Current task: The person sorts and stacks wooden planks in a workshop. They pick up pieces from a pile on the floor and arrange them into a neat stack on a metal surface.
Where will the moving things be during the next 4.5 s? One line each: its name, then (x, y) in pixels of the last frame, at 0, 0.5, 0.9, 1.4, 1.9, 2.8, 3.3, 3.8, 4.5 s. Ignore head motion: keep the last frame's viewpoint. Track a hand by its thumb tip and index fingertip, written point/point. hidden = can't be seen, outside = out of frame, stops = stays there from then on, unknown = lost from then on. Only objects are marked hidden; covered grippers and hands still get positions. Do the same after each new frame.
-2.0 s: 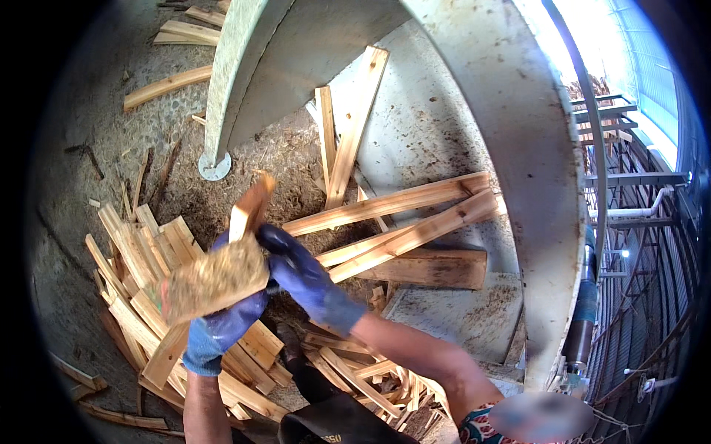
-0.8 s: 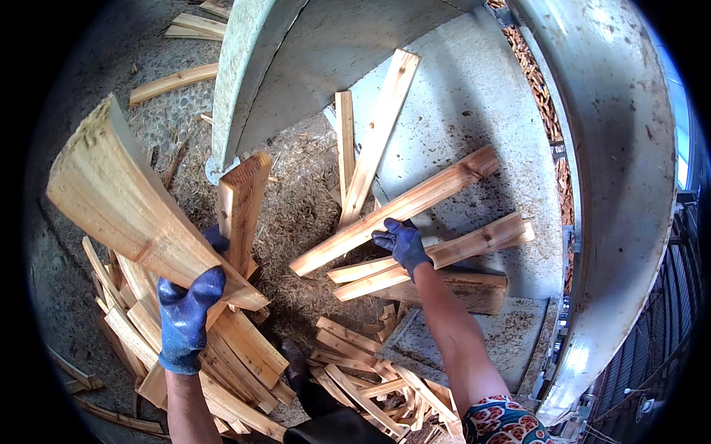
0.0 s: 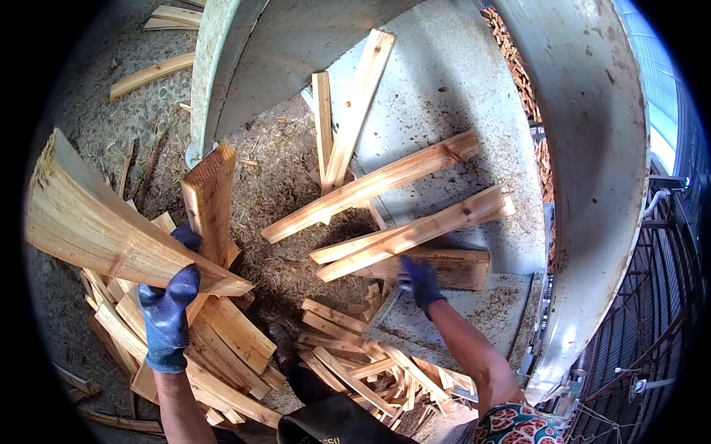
wide tapered wooden plank: (124, 233) (115, 237) (115, 242) (128, 238) (115, 240) (101, 232) (101, 236) (95, 254) (100, 244)
thick reddish-ended plank: (211, 205) (212, 210) (216, 211) (209, 205) (202, 205) (216, 206) (218, 208) (237, 212) (237, 208)
long knotty wooden plank: (413, 233) (416, 246) (396, 210) (389, 212) stops
long narrow wooden plank: (372, 241) (372, 241) (372, 241) (423, 231) (418, 243) (398, 252) stops
right hand: (402, 254)/(403, 255) (407, 241)/(415, 240) (395, 198)/(400, 206) (430, 231)/(430, 234) (423, 250)/(428, 247) (372, 192)/(370, 183) (368, 156)/(381, 139) (357, 120)/(361, 111) (351, 117)/(352, 109)

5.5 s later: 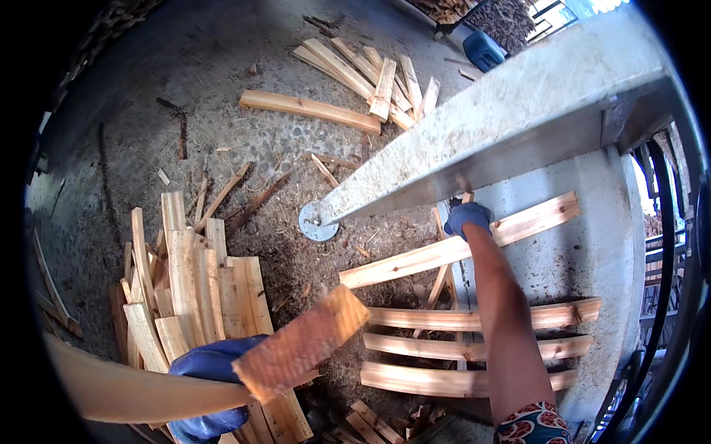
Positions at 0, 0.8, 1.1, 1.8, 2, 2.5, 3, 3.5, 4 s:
wide tapered wooden plank: (150, 394) (166, 365) outside (136, 427) (114, 394) (232, 400) (124, 348) (236, 346) (236, 346)
thick reddish-ended plank: (302, 346) (288, 330) (297, 397) (282, 429) (282, 429) (282, 429) (282, 429) hidden hidden
slim tan wooden plank: (447, 264) (467, 274) (237, 354) stops
dark bark-covered wood strip: hidden (383, 359) (383, 359) (383, 359) (383, 359) (383, 359) (383, 359) (383, 359) (365, 354)
left hand: (243, 377)/(244, 354) (235, 412)/(242, 389) outside/(285, 440) unknown
right hand: (450, 222)/(460, 215) (507, 355)/(510, 319) outside (340, 437)/(335, 426) outside/(319, 439) outside/(271, 441) (360, 430)/(356, 426) (344, 381)/(342, 377) (392, 416)/(381, 415)

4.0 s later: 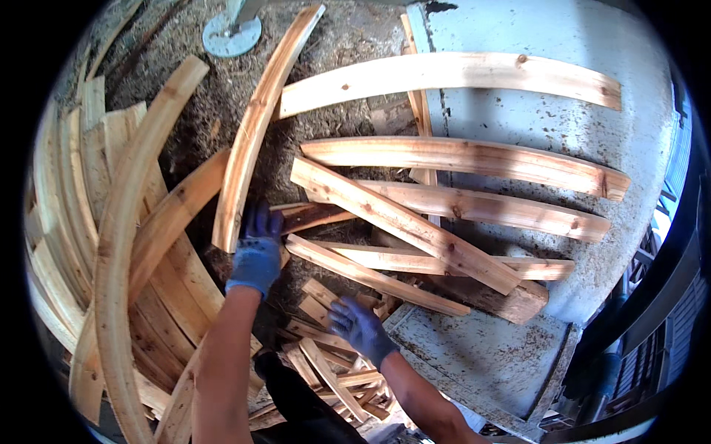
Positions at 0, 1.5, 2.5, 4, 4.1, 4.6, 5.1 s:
dark bark-covered wood strip: (311, 215) (221, 354) hidden hidden hidden hidden hidden
short light wooden plank: (375, 277) (334, 433) (330, 377) (330, 377) (330, 377) (330, 377) (273, 192)
left hand: (279, 248)/(281, 214) (188, 439)/(169, 416) unknown
right hand: (356, 299)/(343, 297) (339, 408)/(327, 388) (168, 427)/(161, 399) (238, 368)/(223, 364) (251, 409)/(234, 396) (151, 421)/(154, 392) (314, 233)/(341, 196)

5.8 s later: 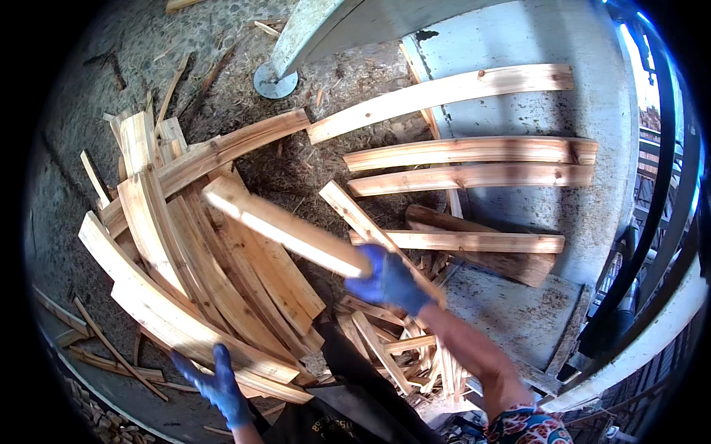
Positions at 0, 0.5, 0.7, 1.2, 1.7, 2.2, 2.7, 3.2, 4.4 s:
long narrow wooden plank: (458, 241) (456, 239) (463, 245) (491, 197) (484, 201) (483, 201) (475, 198) stops
short light wooden plank: (291, 230) (250, 330) (257, 324) (266, 332) (258, 330) (259, 326) (248, 327) (221, 315) (218, 316)
left hand: (221, 352)/(173, 353) (262, 359)/(252, 341) (269, 356)/(258, 339) (264, 348)/(255, 331) (268, 348)/(258, 334) (270, 346)/(261, 332) (274, 343)/(265, 331) (279, 346)/(270, 334) (279, 348)/(270, 336)
right hand: (348, 284)/(357, 252) (456, 250)/(456, 248) (464, 249)/(464, 246) (479, 201)/(477, 200) (476, 206)/(474, 204) (479, 204)/(475, 205) (424, 257)/(419, 249) (421, 152)/(425, 143) (438, 181)/(422, 174)

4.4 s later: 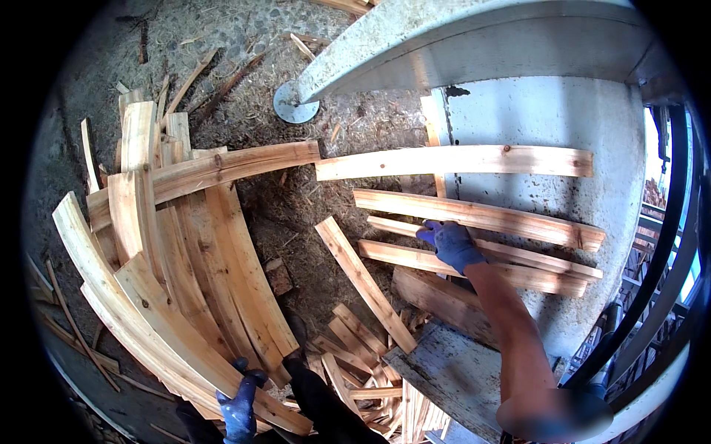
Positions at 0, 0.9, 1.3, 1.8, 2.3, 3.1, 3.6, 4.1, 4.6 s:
long knotty wooden plank: (482, 246) (468, 248) stops
wide pale wooden plank: (455, 160) (458, 167) (481, 184) (474, 191) stops
brown-streaked wooden plank: (202, 173) (202, 173) (202, 173) (202, 173) (234, 206) (177, 347) (166, 344) hidden hidden
short light wooden plank: (200, 355) (205, 350) (205, 351) (186, 365) (126, 376) hidden hidden hidden hidden
bundle of wooden planks: hidden hidden hidden hidden hidden (150, 293) (161, 314) (157, 318) (155, 320)
left hand: (249, 380)/(241, 366) (256, 382)/(249, 368) (256, 380)/(248, 366) (261, 407)/(252, 396) (170, 391)/(160, 372) (180, 352)/(125, 325) (185, 354)/(121, 325) (142, 350)/(124, 323) (130, 348)/(130, 331)
right hand: (436, 243)/(422, 233) (446, 179)/(423, 149) (451, 195)/(443, 167) (297, 222)/(296, 175) (225, 221)/(221, 190) (265, 343)/(288, 317) (348, 312)/(355, 299) (190, 364)/(216, 326) (172, 372)/(205, 337)

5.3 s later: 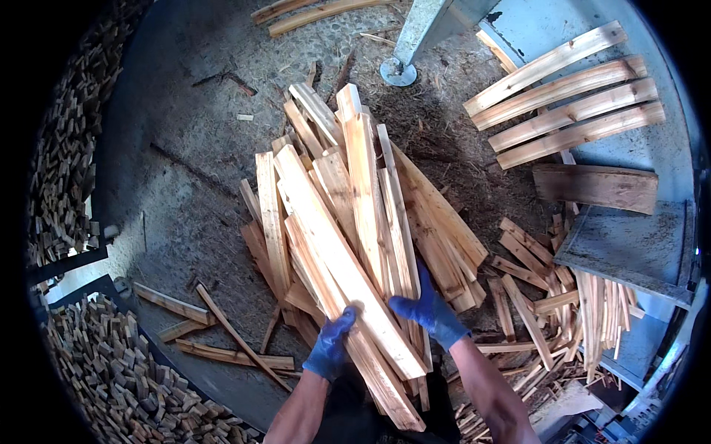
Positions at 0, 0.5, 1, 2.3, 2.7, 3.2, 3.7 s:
bundle of wooden planks: (355, 266) (398, 344) (429, 428) (496, 431) (458, 382) (151, 294) (111, 178)
left hand: (350, 314)/(355, 304) (410, 420)/(415, 404) outside/(435, 442) outside outside/(416, 434) (133, 339)/(174, 335) (94, 193)/(121, 200)
right hand: (394, 299)/(413, 258) (460, 410)/(481, 345) outside/(470, 413) outside outside (119, 413)/(200, 359) (67, 172)/(116, 180)

